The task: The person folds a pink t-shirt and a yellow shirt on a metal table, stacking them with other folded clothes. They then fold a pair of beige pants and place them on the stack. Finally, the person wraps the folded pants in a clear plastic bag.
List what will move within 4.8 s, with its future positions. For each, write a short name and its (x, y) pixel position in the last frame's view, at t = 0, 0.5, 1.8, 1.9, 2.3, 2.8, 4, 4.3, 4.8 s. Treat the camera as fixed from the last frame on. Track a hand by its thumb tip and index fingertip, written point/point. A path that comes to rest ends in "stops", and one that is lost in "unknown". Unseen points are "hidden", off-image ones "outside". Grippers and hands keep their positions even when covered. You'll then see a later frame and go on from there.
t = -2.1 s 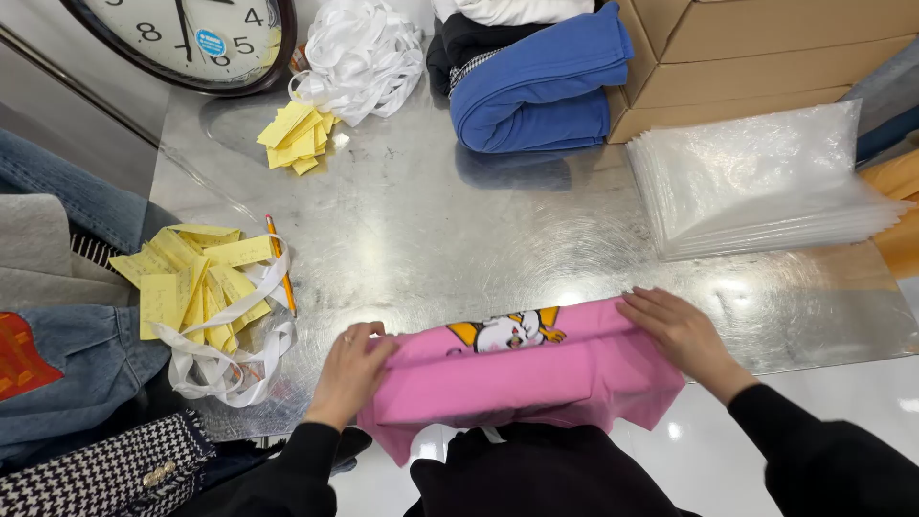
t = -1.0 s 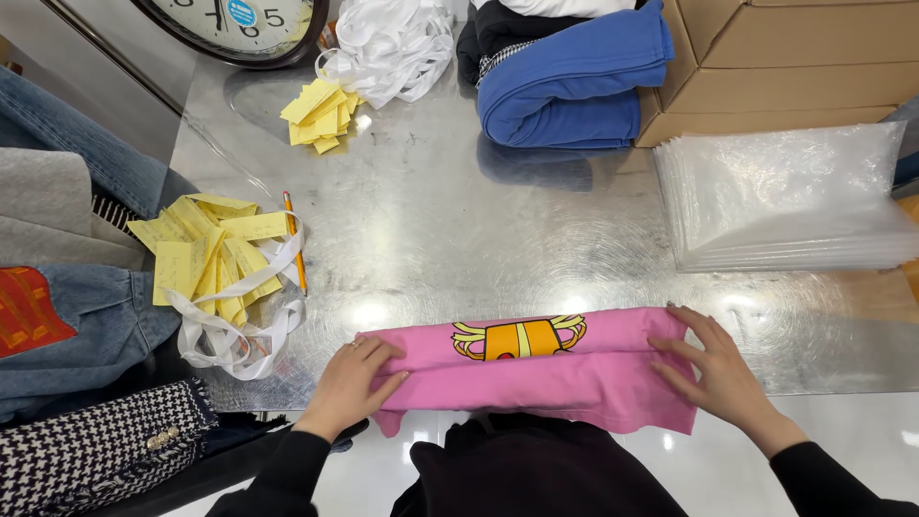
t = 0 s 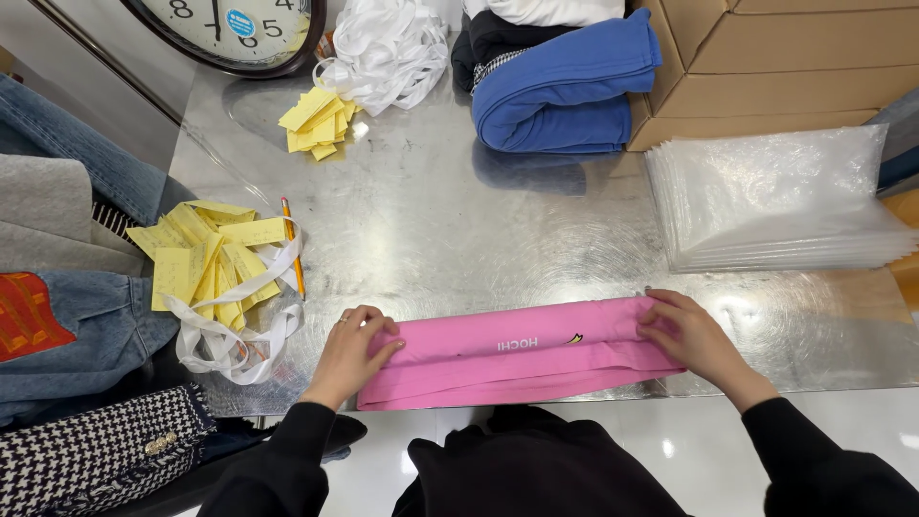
pink printed t-shirt: (520, 352) (518, 354) (530, 340) (527, 340) (519, 329) (582, 311) (597, 315) (551, 281) (567, 48)
left hand: (400, 346)/(393, 336) (409, 349)/(394, 330) (427, 365)/(405, 336) (432, 368)/(398, 361) (457, 336)/(461, 324) (544, 345)/(534, 292) (548, 355)/(565, 297) (501, 314)/(497, 257) (525, 85)/(514, 27)
right hand: (643, 332)/(643, 324) (639, 332)/(630, 297) (493, 363)/(500, 315) (467, 367)/(482, 317) (520, 314)/(488, 314) (536, 327)/(527, 304) (628, 282)/(654, 301) (611, 254)/(616, 272) (634, 21)/(651, 36)

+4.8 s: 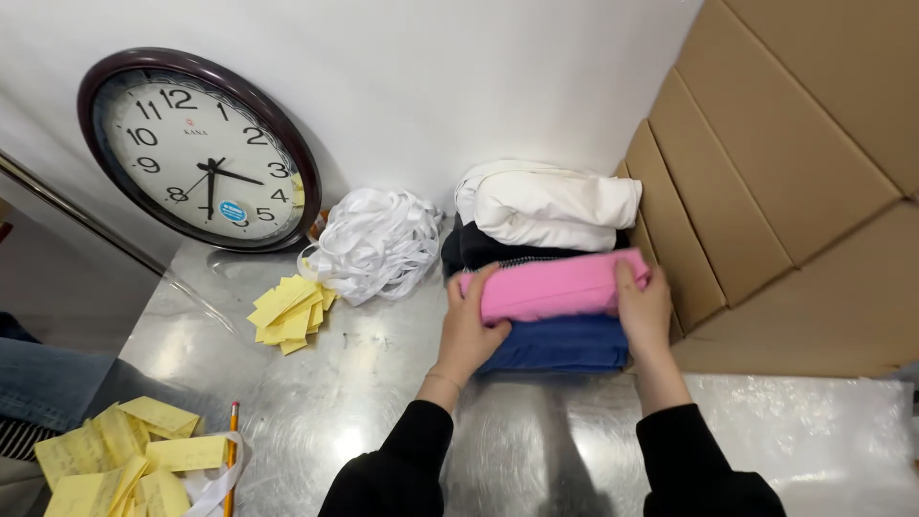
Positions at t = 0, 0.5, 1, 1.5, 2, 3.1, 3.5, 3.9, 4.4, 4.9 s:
pink printed t-shirt: (550, 287) (558, 267) (559, 257) stops
left hand: (505, 324)/(496, 266) (514, 286)/(490, 246) (487, 394)/(456, 362) (418, 465)/(424, 442) outside outside outside outside outside outside
right hand: (619, 262)/(638, 269) (599, 263)/(627, 281) (611, 415)/(603, 401) (706, 511)/(686, 491) outside unknown

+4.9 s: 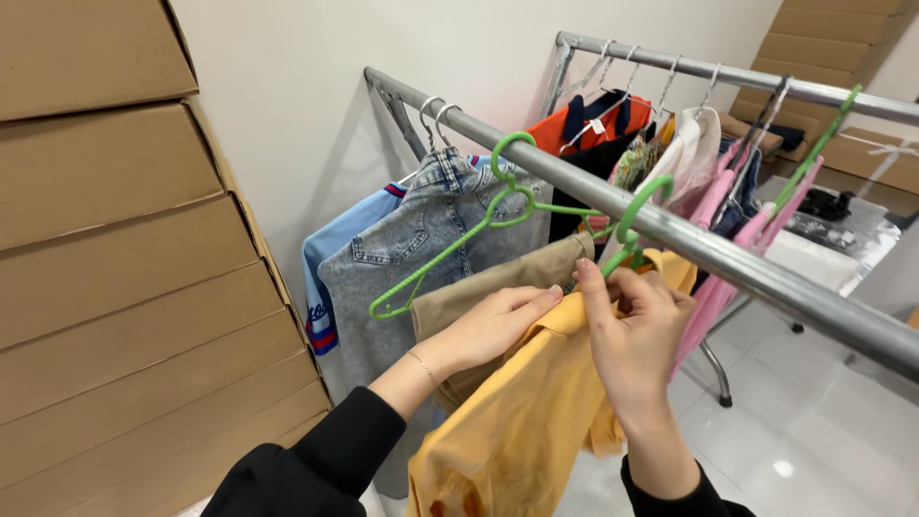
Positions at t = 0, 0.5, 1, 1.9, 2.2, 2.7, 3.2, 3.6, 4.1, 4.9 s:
yellow button-up shirt: (531, 409) outside outside outside outside outside outside outside outside outside
green plastic hanger: (626, 251) (671, 468) outside hidden hidden hidden hidden hidden hidden hidden
left hand: (565, 295)/(577, 308) outside outside outside outside unknown
right hand: (585, 267)/(591, 292) (661, 428)/(661, 474) outside unknown

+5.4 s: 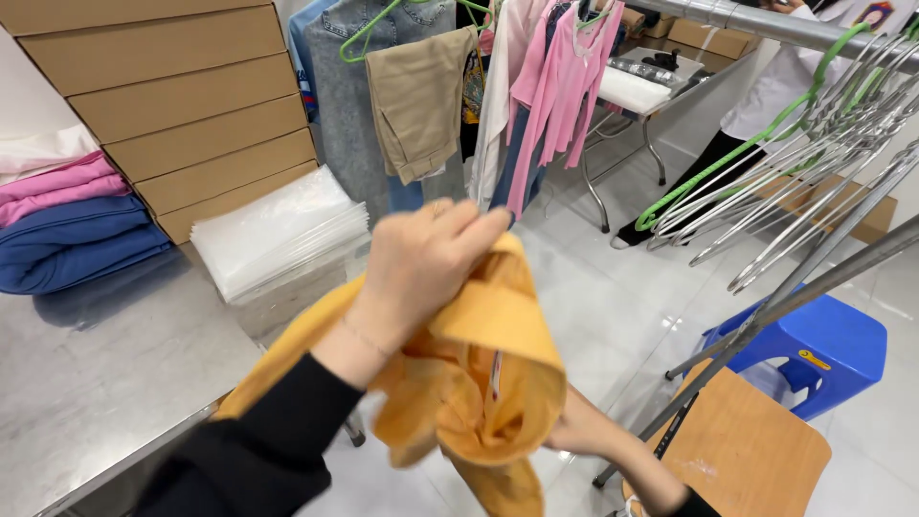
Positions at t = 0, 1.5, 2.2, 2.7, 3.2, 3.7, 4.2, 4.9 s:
yellow button-up shirt: (459, 376) (318, 407) (71, 393) (157, 383) (150, 391) (178, 396) (160, 395) (150, 390)
left hand: (482, 213)/(496, 223) outside outside outside (19, 357)/(4, 392) (100, 315)/(101, 325) outside outside
right hand: (519, 435)/(519, 410) (434, 237)/(439, 242) (233, 175)/(238, 177) (204, 238)/(225, 242) (138, 319)/(164, 302) (98, 300)/(122, 289) (258, 337)/(260, 331) (294, 350)/(315, 346)

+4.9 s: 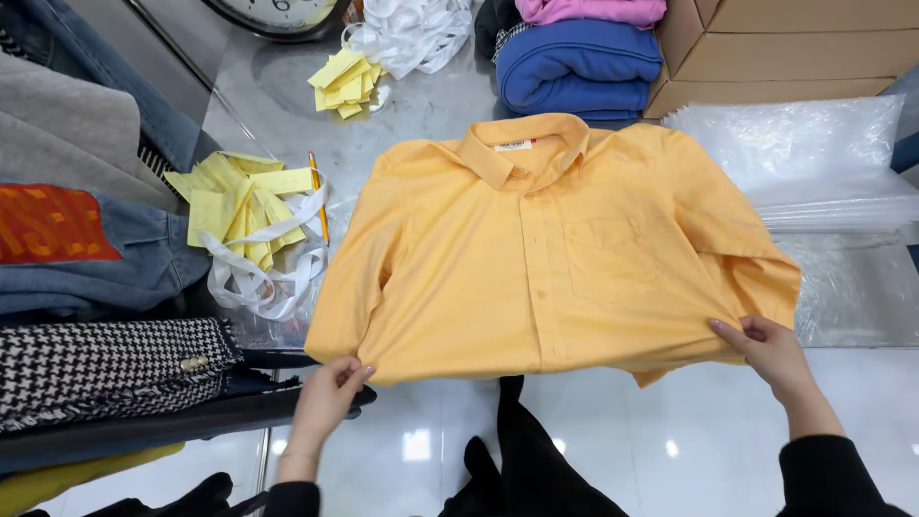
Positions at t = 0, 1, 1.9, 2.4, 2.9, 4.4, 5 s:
yellow button-up shirt: (546, 261) (539, 284) (552, 258) (546, 259) (538, 251) (565, 270) (558, 267)
left hand: (373, 370)/(362, 387) (482, 170)/(458, 178) (326, 339)/(322, 333) (347, 366)/(346, 379) (271, 260)/(268, 275) (464, 274)/(447, 239) (458, 277)/(443, 245)
right hand: (710, 325)/(743, 342) (565, 147)/(572, 158) (545, 257)/(542, 225) (548, 250)/(543, 218) (544, 247)/(540, 219) (766, 411)/(733, 397) (589, 371)/(608, 365)

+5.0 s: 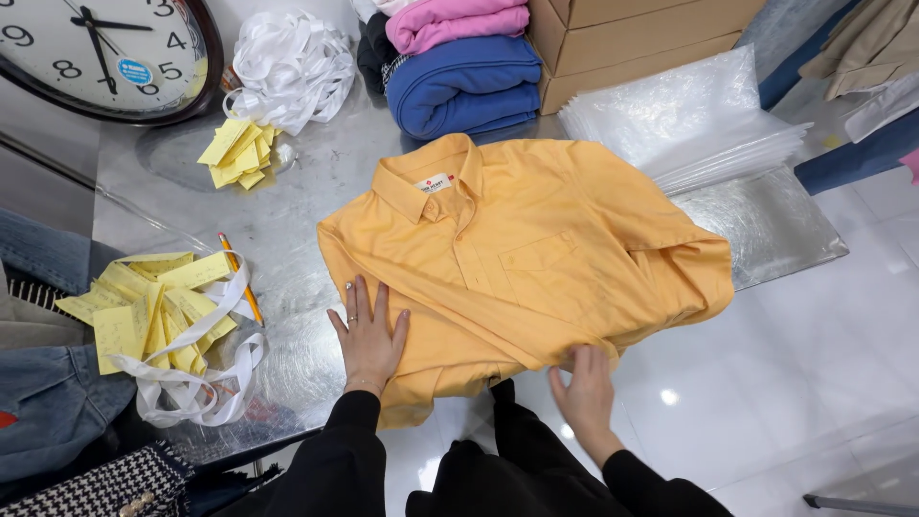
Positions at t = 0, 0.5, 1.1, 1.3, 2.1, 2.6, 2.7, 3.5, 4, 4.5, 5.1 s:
yellow button-up shirt: (503, 273) (504, 275) (509, 270) (509, 268) (488, 278) (482, 279) stops
left hand: (405, 312)/(382, 284) (405, 313)/(380, 285) (412, 309)/(390, 279) (413, 306)/(385, 271) (390, 261)/(355, 235) (391, 263)/(358, 242) (397, 254)/(381, 233) (440, 396)/(443, 371) (455, 372)/(443, 385) (406, 383)/(389, 397) (356, 247)/(334, 258)
right hand: (555, 367)/(571, 357) (533, 370)/(565, 370) (649, 328)/(636, 327) (639, 316)/(631, 318) (766, 247)/(765, 240) (578, 318)/(572, 316) (574, 331)/(560, 322) (640, 228)/(613, 235) (628, 237)/(612, 236) (615, 242)/(614, 250) (554, 179)/(569, 163)

